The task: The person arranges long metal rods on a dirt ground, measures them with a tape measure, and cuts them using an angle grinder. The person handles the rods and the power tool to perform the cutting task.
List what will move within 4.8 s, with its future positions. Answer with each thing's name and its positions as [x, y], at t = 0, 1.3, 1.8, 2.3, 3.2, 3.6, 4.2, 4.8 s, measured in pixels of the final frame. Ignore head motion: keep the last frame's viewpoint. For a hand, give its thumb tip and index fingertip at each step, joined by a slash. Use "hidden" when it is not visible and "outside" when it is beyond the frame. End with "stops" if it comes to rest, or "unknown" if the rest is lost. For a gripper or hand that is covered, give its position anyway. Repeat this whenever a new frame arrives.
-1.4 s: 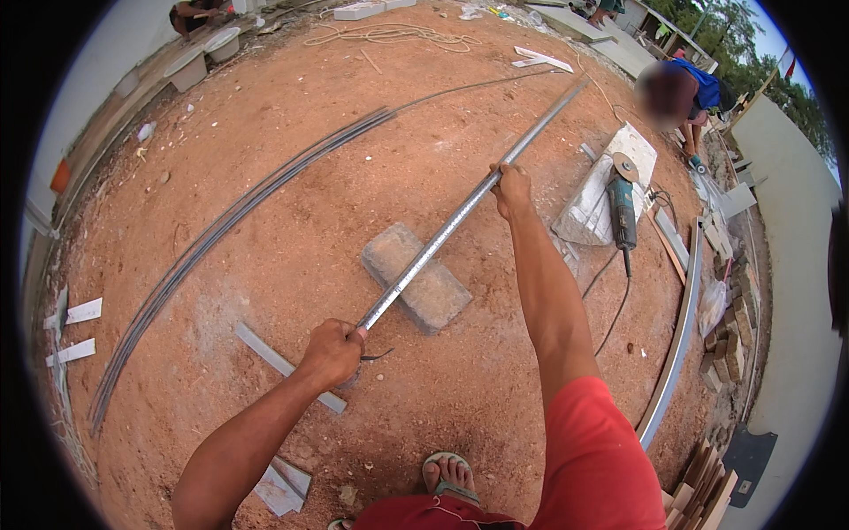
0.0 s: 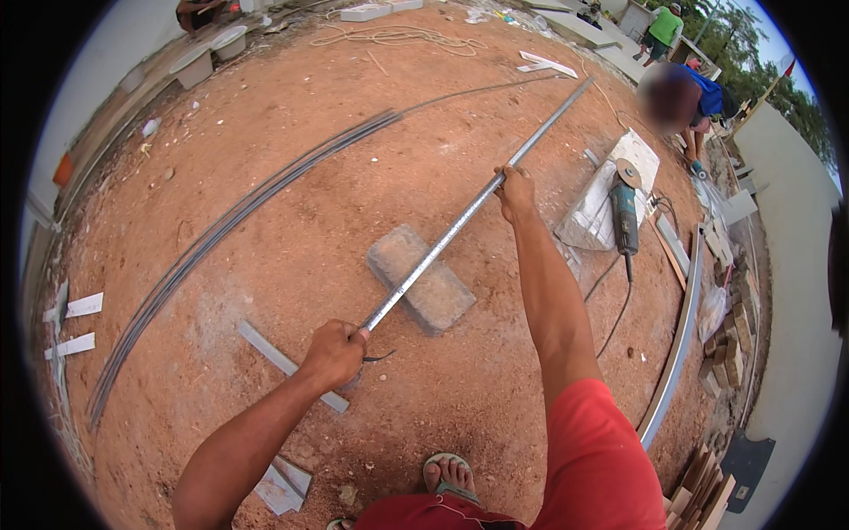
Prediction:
tape measure: [350, 372] [351, 373] [350, 374] [345, 378] [342, 374] [344, 370] [314, 357] [291, 351]
long thin metal rod: hidden hidden hidden hidden hidden hidden [384, 262] [359, 241]
left hand: [366, 333]/[359, 354] [366, 333]/[358, 355] [366, 334]/[359, 355] [361, 338]/[354, 360] [356, 336]/[350, 356] [358, 334]/[352, 354] [335, 319]/[327, 339] [305, 312]/[301, 329]
right hand: [506, 165]/[500, 166] [504, 163]/[499, 166] [505, 164]/[499, 166] [500, 166]/[495, 167] [500, 163]/[494, 166] [502, 160]/[497, 164] [490, 151]/[485, 152] [446, 147]/[441, 150]

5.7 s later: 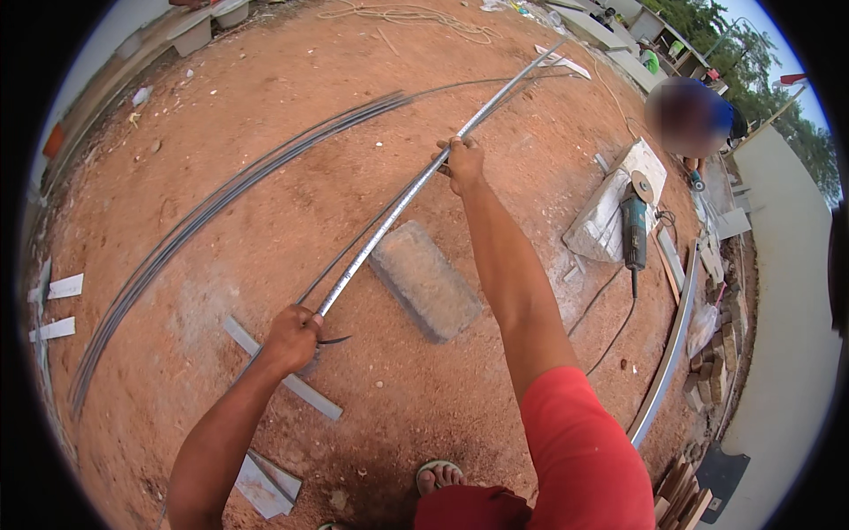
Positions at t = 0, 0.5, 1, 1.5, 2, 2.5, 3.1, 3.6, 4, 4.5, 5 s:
tape measure: [306, 359] [299, 348] [297, 344] [294, 345] [255, 390] [183, 497] [205, 499] [200, 488] [196, 486] [205, 481] [206, 480]
long thin metal rod: [353, 244] [355, 248] [353, 252] [349, 253] [327, 278] [261, 366] [277, 362] [279, 361] [276, 362] [282, 356] [284, 354]
left hand: [317, 318]/[312, 328] [311, 306]/[301, 311] [311, 302]/[302, 309] [309, 302]/[301, 314] [266, 352]/[264, 375] [190, 470]/[194, 483] [202, 469]/[206, 485] [201, 463]/[202, 478] [199, 459]/[200, 476] [201, 456]/[203, 471] [201, 452]/[200, 468]
right hand: [453, 136]/[451, 136] [451, 136]/[447, 137] [453, 137]/[447, 140] [454, 136]/[448, 140] [443, 148]/[436, 155] [424, 164]/[422, 173] [433, 172]/[431, 176] [432, 175]/[431, 176] [429, 175]/[426, 179] [437, 172]/[435, 175] [431, 174]/[428, 177]

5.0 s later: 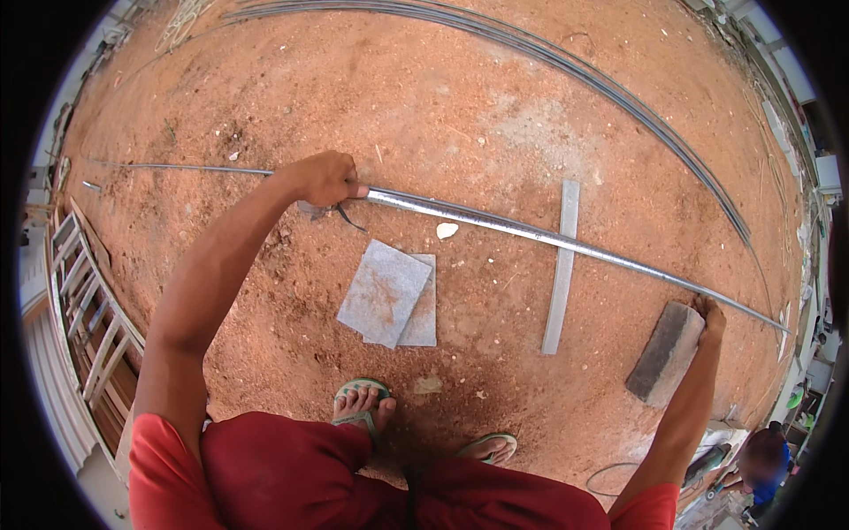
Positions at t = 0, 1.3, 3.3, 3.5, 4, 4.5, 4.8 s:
tape measure: [314, 208] [320, 186] [396, 363] [385, 364] [459, 360] [434, 374] [337, 272]
left hand: [366, 194]/[335, 198] [369, 189]/[340, 196] [440, 320]/[438, 332] [426, 322]/[435, 323] [475, 364]/[473, 331] [446, 382]/[436, 366] [346, 275]/[332, 268]
right hand: [710, 298]/[705, 295] [709, 296]/[703, 294] [466, 325]/[449, 332] [457, 327]/[449, 328] [583, 332]/[599, 313] [658, 342]/[697, 332] [652, 348]/[698, 327]

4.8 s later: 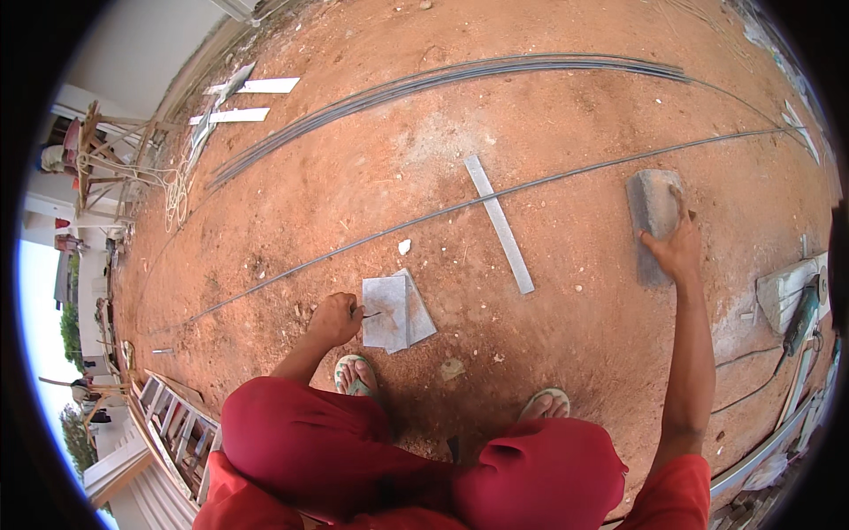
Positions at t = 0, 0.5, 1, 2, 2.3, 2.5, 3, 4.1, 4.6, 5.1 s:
tape measure: [353, 313] [292, 339] stops
long thin metal rod: [405, 224] [404, 238] [411, 231] [392, 215] [393, 221] [398, 217] [385, 203] [377, 200] stops
gray concrete brick: [658, 225] [605, 267] [391, 290] [367, 216] stops
teal angle grinder: [803, 315] [803, 315] [803, 315] [803, 315] [803, 315] [803, 315] [803, 315] [803, 315] [807, 312] [762, 343]
left hand: [362, 313]/[352, 313] [312, 272]/[311, 256] [330, 253]/[327, 261] [316, 234]/[310, 245] [321, 235]/[314, 247] [320, 234]/[312, 245] [315, 229]/[307, 234] [611, 360]/[636, 340] unknown
right hand: [647, 238]/[679, 189] [602, 295]/[628, 221] [393, 340]/[413, 270] [362, 269]/[397, 227] [359, 273]/[395, 228] [357, 275]/[389, 231] [371, 292]/[386, 234] [783, 344]/[794, 349] [787, 326]/[799, 344] [734, 372]/[737, 381]

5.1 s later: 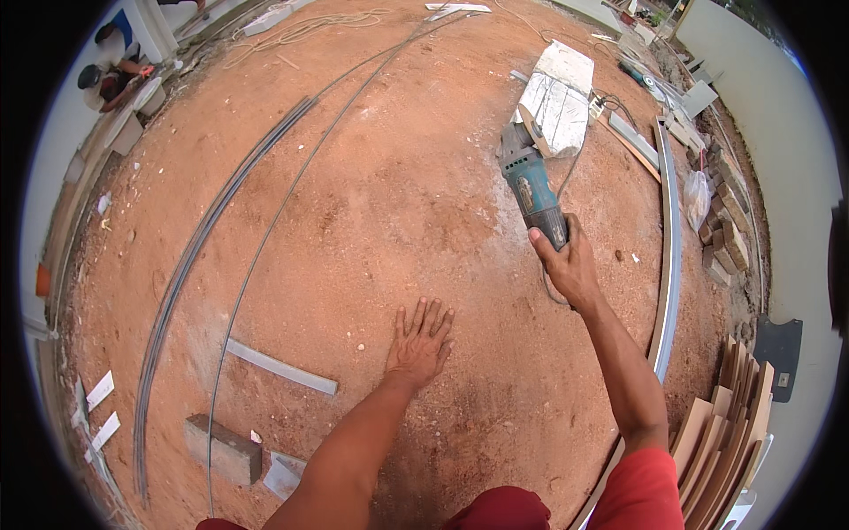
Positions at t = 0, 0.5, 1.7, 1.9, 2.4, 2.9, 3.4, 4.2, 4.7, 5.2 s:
long thin metal rod: [211, 424] [211, 424] [211, 424] [211, 424] [211, 424] [211, 424] [211, 424] [235, 427] [242, 427] [243, 430]
teal angle grinder: [531, 183] [299, 432] [245, 487] [262, 489] [267, 495] [268, 493] [260, 452] [238, 421] [236, 415] [244, 408]
left hand: [453, 342]/[450, 310] [319, 456]/[319, 435] outside/[279, 508] outside/[287, 514] outside/[292, 514] outside/[294, 523] [300, 504]/[282, 480] [220, 474]/[229, 481] [226, 477]/[230, 474] [226, 477]/[230, 476]
right hand: [533, 232]/[555, 225] [325, 525]/[344, 464] [239, 513]/[243, 489] [261, 504]/[261, 476] [271, 508]/[255, 480] [280, 494]/[264, 477] [254, 486]/[267, 464] [244, 475]/[234, 415] [232, 448]/[233, 411] [243, 440]/[243, 400]

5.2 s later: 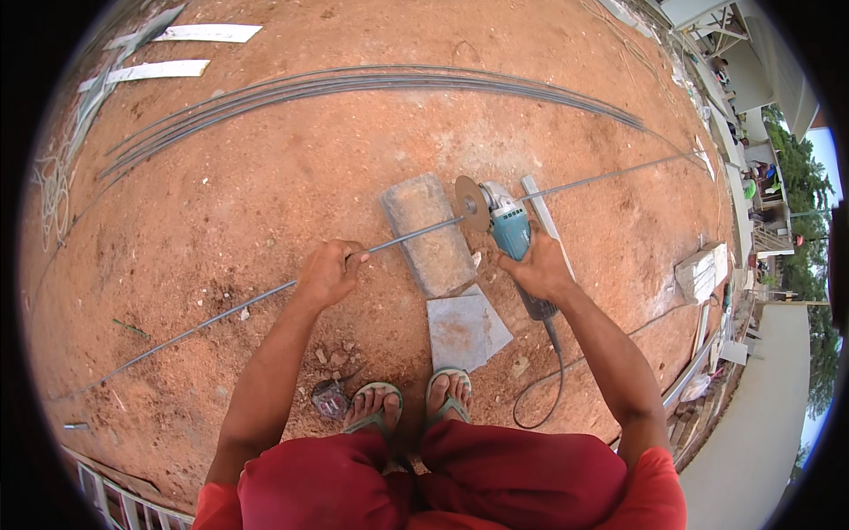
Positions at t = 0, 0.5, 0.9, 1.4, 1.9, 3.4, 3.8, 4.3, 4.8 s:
long thin metal rod: [418, 233] [420, 233] [419, 233] [419, 233] [420, 233] [419, 234] [421, 233] [416, 227] [399, 225]
teal angle grinder: [512, 236] [514, 234] [516, 236] [519, 238] [520, 239] [520, 240] [526, 244] [592, 271] [613, 277]
left hand: [363, 257]/[361, 258] [364, 258]/[362, 259] [368, 256]/[363, 262] [368, 256]/[360, 263] [368, 255]/[360, 264] [367, 254]/[361, 263] [367, 258]/[363, 262] [356, 254]/[344, 263] [337, 260]/[322, 270]
right hand: [505, 261]/[529, 234] [508, 259]/[533, 226] [512, 261]/[537, 228] [511, 266]/[534, 236] [512, 266]/[535, 235] [512, 266]/[532, 243] [517, 268]/[550, 228] [579, 278]/[600, 271] [605, 277]/[605, 274]

